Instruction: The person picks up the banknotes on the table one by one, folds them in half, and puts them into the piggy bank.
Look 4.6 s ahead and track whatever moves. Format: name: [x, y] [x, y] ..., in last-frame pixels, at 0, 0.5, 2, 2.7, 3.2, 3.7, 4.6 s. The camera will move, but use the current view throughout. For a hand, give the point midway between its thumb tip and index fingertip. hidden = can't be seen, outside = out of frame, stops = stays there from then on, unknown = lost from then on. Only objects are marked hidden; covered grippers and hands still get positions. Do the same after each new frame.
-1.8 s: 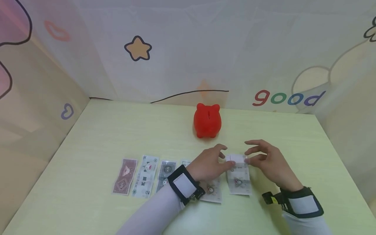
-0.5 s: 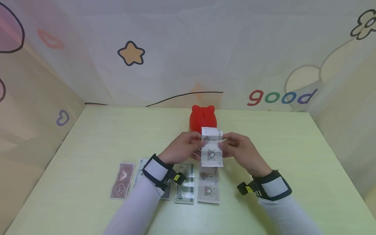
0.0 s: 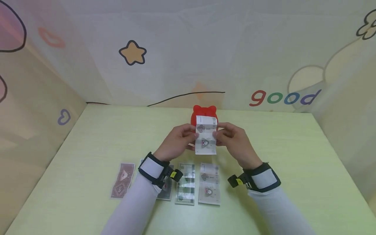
pale gray cartoon banknote: [206, 135] [203, 130] [204, 127] [204, 126] [204, 128] [205, 129] [204, 132]
left hand: [202, 133] [198, 128] [196, 126] [198, 125] [199, 126] [200, 128] [198, 124]

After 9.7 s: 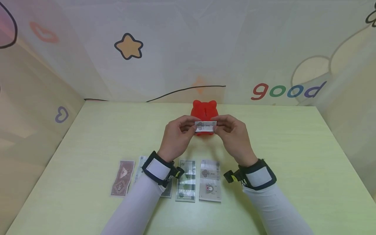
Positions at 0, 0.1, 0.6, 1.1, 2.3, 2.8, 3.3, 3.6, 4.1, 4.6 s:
left hand: [201, 124] [200, 124] [200, 123] [201, 124] [204, 124] [204, 127] [206, 129] stops
right hand: [214, 122] [214, 122] [214, 121] [213, 123] [212, 122] [208, 126] [208, 128] stops

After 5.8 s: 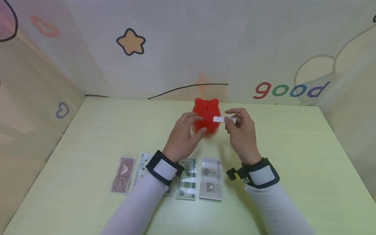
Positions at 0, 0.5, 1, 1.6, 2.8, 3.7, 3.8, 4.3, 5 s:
pale gray cartoon banknote: [224, 119] [226, 116] [227, 117] [220, 110] [209, 103] [209, 108] [209, 108] [208, 109] hidden
left hand: [206, 125] [211, 131] stops
right hand: [226, 115] [228, 113] [225, 114] [218, 108] [205, 105] stops

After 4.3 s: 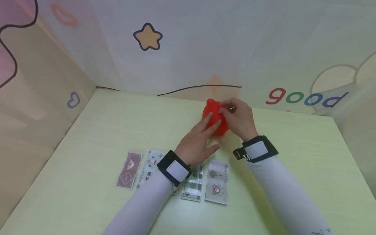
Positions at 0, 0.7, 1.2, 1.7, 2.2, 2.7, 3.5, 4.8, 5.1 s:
pale pinkish cartoon banknote: [217, 182] [217, 182] [217, 182] [217, 182] [217, 182] [217, 182] [217, 182] [224, 165] [227, 159]
right hand: [222, 108] [220, 108] [220, 110] [222, 112] [229, 127] [226, 152] [225, 160] [233, 139] [235, 133]

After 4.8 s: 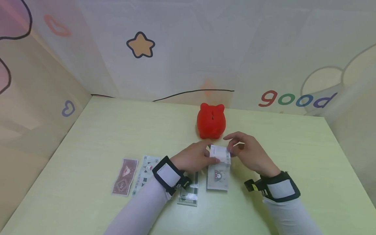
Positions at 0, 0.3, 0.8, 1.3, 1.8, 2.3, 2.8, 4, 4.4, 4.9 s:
pale pinkish cartoon banknote: [219, 168] [221, 162] [213, 144] [212, 133] [207, 132] [208, 130] [209, 129] [210, 127] [210, 128] [209, 135]
left hand: [218, 154] [217, 150] [208, 135] [205, 127] [203, 126] [202, 124] [202, 124] [202, 125] [201, 125] [204, 127]
right hand: [227, 142] [228, 135] [219, 137] [217, 132] [215, 130] [216, 128] stops

